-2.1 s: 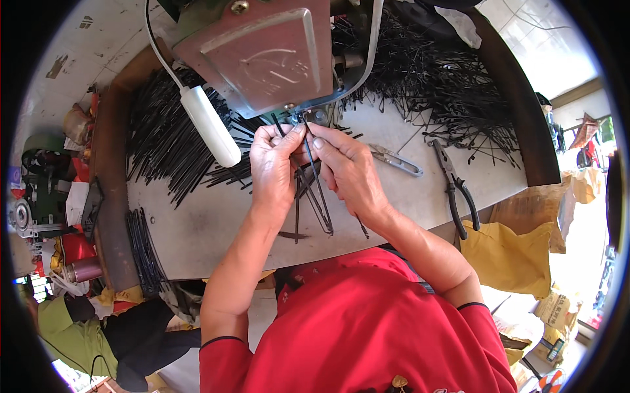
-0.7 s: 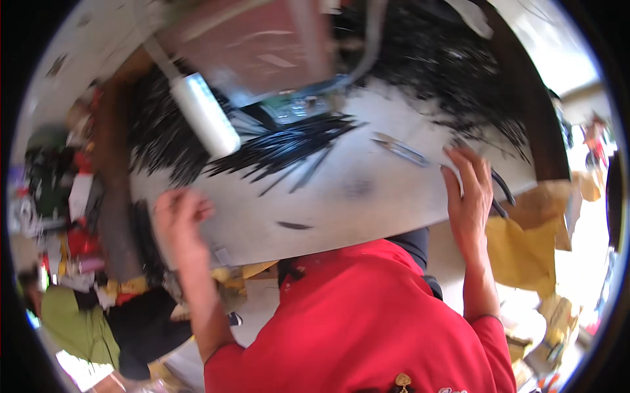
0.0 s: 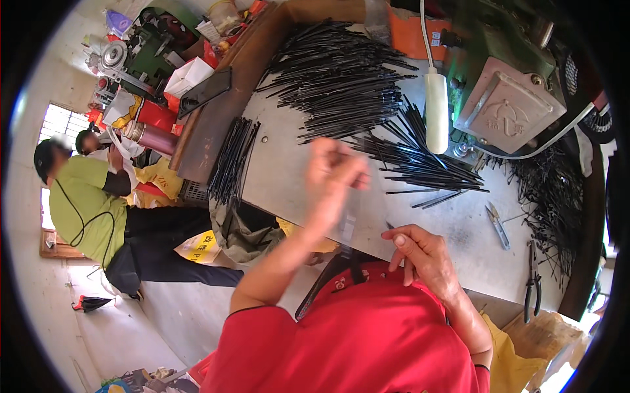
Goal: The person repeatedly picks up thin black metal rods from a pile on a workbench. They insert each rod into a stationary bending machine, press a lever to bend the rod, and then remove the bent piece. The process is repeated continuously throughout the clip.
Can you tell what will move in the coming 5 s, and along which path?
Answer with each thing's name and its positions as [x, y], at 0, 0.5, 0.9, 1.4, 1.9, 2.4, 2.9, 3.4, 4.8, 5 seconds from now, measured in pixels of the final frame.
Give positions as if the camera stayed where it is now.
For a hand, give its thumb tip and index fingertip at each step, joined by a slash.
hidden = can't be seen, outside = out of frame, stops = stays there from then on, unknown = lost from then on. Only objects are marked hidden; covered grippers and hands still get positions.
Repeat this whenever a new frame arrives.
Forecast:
hinged black rib assembly: [352, 204] [266, 164] stops
short black metal rod: [433, 200] [433, 200] [446, 200] [460, 200] [455, 205] [464, 199] [458, 175] [451, 153] [460, 153] [460, 153]
short thin metal wire: [392, 228] [506, 218] [507, 220] [508, 222] [510, 225] [512, 229] [473, 225] [456, 164] stops
left hand: [359, 157]/[346, 149] [378, 191]/[378, 171] [432, 208]/[437, 200] [433, 200]/[436, 195] [433, 198]/[432, 195] [439, 195]/[440, 197] [417, 172]/[421, 164] [439, 155]/[447, 140] [447, 154]/[452, 142] [448, 154]/[452, 142]
right hand: [404, 236]/[393, 240] [495, 228]/[490, 220] [518, 230]/[519, 226] [514, 230]/[516, 230] [515, 244]/[515, 241] [505, 235]/[503, 230] [480, 241]/[479, 242] [462, 175]/[467, 170] [463, 172]/[467, 164] [462, 171]/[465, 163]

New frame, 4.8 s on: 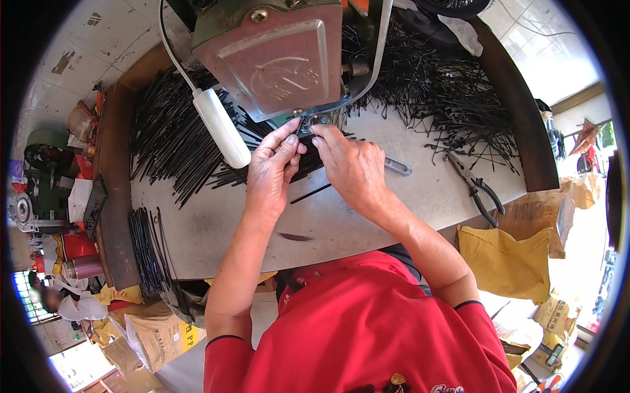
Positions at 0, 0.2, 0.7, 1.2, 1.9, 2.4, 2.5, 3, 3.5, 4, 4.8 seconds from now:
short black metal rod: [297, 133] [297, 133] [298, 133] [297, 131] [298, 131] [297, 127] [304, 143] [369, 169] [329, 194] [324, 150] [323, 149]
short thin metal wire: [310, 135] [310, 135] [310, 134] [310, 134] [311, 134] [318, 129] [316, 143] [353, 171] [336, 167] [320, 163] [320, 164]
left hand: [295, 138]/[297, 121] [295, 138]/[297, 122] [295, 139]/[298, 123] [293, 136]/[298, 123] [294, 140]/[299, 125] [296, 133]/[298, 125] [300, 138]/[302, 134] [236, 150]/[234, 144] [222, 143]/[217, 136] [297, 135]/[295, 123] [299, 133]/[297, 122]
right hand: [320, 144]/[322, 132] [320, 143]/[320, 133] [321, 147]/[322, 139] [320, 147]/[322, 139] [320, 143]/[320, 136] [323, 139]/[320, 135] [322, 146]/[320, 139] [350, 174]/[344, 153] [327, 205]/[323, 194] [318, 137]/[312, 140] [316, 137]/[312, 136]

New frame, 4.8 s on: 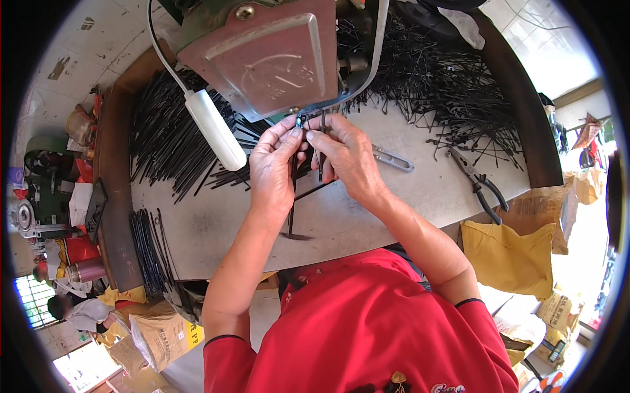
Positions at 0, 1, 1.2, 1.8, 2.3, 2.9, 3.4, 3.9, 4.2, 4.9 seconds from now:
short black metal rod: [322, 147] [315, 141] [310, 143] [326, 114] [328, 110] [337, 113] [335, 113] [290, 141] [262, 189] [292, 199]
long black metal rod: [292, 185] [310, 199] [304, 193] [274, 136] [276, 134] [278, 128] [276, 123] [273, 139] [261, 181] [296, 186]
left hand: [297, 130]/[295, 120] [308, 170]/[305, 159] [311, 179]/[308, 163] [270, 133]/[262, 130] [274, 131]/[268, 129] [275, 128]/[270, 127] [274, 122]/[267, 117] [237, 126]/[242, 122] [242, 128]/[247, 122] [293, 130]/[292, 125]
right hand: [314, 135]/[311, 134] [303, 143]/[306, 137] [305, 151]/[308, 143] [348, 109]/[338, 113] [353, 103]/[339, 109] unknown

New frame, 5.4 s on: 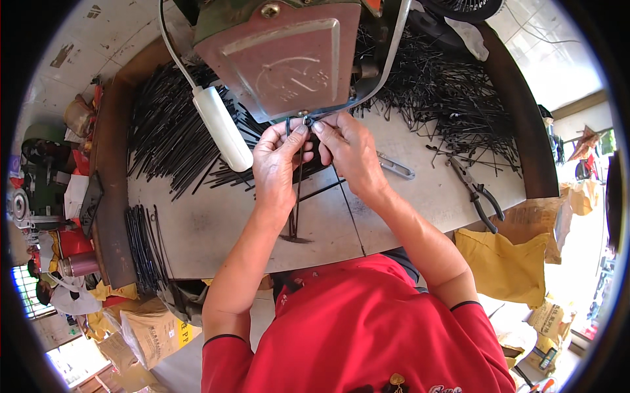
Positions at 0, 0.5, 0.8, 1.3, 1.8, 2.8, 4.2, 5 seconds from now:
short black metal rod: [292, 201] [291, 201] [293, 201] [285, 207] [318, 213] [326, 201] [328, 201] [323, 204]
short thin metal wire: hidden hidden hidden hidden [310, 225] [316, 212] [314, 214] [308, 217]
long black metal rod: [299, 182] [298, 182] [300, 182] [295, 182] [324, 194] [328, 183] stops
left hand: [303, 128]/[301, 124] [303, 128]/[302, 123] [302, 128]/[300, 123] [300, 127]/[300, 125] [309, 142]/[298, 145] [310, 135]/[295, 137] [312, 135]/[300, 136] [307, 136]/[296, 139]
right hand: [320, 127]/[319, 132] [318, 128]/[314, 132] [317, 129]/[311, 133] [316, 124]/[312, 133] [326, 145]/[320, 151] [325, 141]/[316, 142] [325, 139]/[316, 141] [321, 137]/[312, 141]

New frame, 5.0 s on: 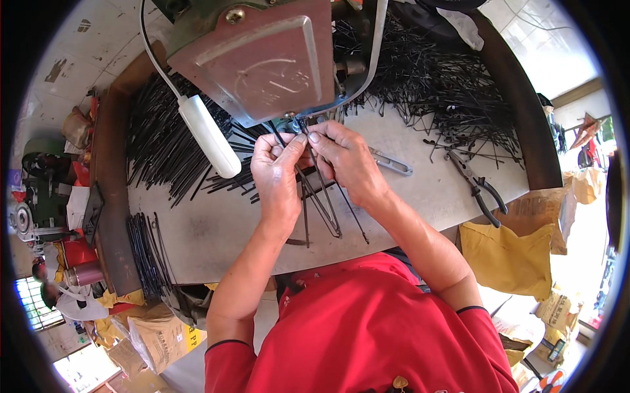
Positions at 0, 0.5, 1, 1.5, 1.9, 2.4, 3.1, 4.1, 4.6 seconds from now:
short black metal rod: [320, 204] [322, 205] [188, 252] hidden hidden hidden hidden hidden hidden
long black metal rod: [321, 181] [324, 183] [192, 234] hidden hidden hidden hidden hidden hidden
short black metal rod: [315, 191] [315, 191] [315, 191] [315, 191] [315, 191] [315, 191] [315, 191] [307, 182] [299, 180]
left hand: [300, 137]/[290, 140] [301, 133]/[289, 137] [168, 210]/[162, 206] [288, 310]/[289, 303] [288, 316]/[291, 304] [323, 285]/[333, 280] [309, 288]/[319, 275] [300, 191]/[298, 185] [296, 187]/[298, 174]
right hand: [314, 137]/[306, 141] [314, 134]/[305, 139] [369, 232]/[363, 230] [416, 288]/[413, 282] [415, 294]/[410, 285] [428, 321]/[419, 314] [401, 258]/[393, 248] [406, 118]/[407, 116] [414, 143]/[415, 141]

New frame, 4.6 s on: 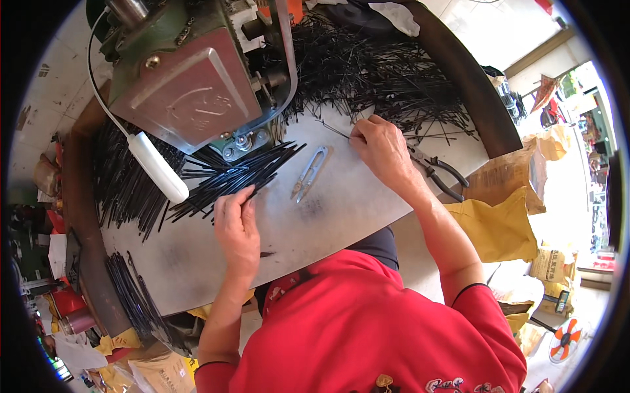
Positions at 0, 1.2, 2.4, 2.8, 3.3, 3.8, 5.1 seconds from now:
short black metal rod: [252, 195] [272, 193] [238, 149] stops
short thin metal wire: [337, 131] [283, 197] [252, 147] stops
left hand: [251, 202]/[250, 190] [273, 198]/[277, 189] [236, 154]/[237, 141] [237, 153]/[237, 140] [238, 154]/[239, 141] stops
right hand: [359, 138]/[360, 136] [282, 197]/[282, 202] [272, 157]/[271, 153] [269, 157]/[267, 148] [268, 156]/[266, 147] [268, 160]/[264, 148] [265, 161]/[263, 149]

